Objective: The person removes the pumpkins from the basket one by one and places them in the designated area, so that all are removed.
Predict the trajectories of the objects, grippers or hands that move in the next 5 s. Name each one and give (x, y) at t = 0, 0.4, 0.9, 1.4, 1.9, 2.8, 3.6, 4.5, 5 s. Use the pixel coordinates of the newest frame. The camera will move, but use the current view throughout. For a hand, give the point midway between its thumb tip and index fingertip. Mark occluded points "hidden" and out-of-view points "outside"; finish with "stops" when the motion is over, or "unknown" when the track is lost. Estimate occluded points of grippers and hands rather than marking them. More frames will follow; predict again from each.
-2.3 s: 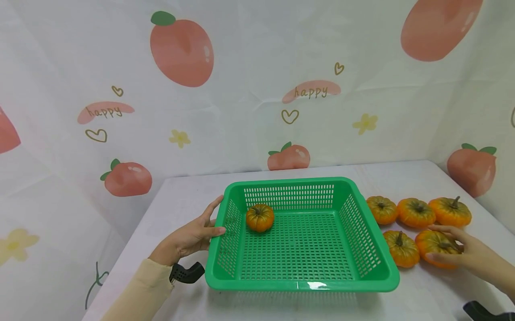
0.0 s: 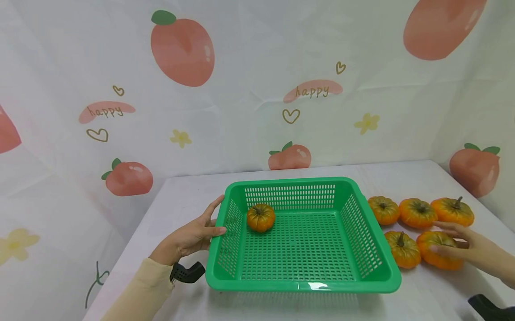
small orange pumpkin: (261, 218) (261, 218) (261, 218) (261, 218) (261, 218) (261, 218) (260, 218) (256, 226) (254, 230)
right hand: (437, 238) (442, 216) (418, 183) (375, 168) (327, 174) (271, 201) (260, 216) (252, 225) (251, 230)

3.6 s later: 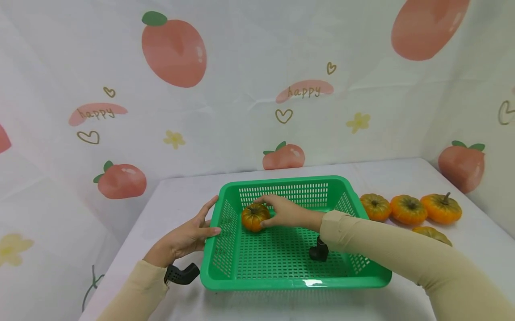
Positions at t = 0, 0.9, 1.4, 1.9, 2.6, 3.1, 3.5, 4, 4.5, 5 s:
small orange pumpkin: (255, 218) (251, 225) (249, 229) (251, 219) (267, 202) (287, 194) (307, 193) (334, 187) (363, 180) (398, 183)
right hand: (255, 216) (247, 225) (246, 230) (248, 221) (264, 202) (284, 195) (306, 193) (334, 186) (366, 178) (402, 182)

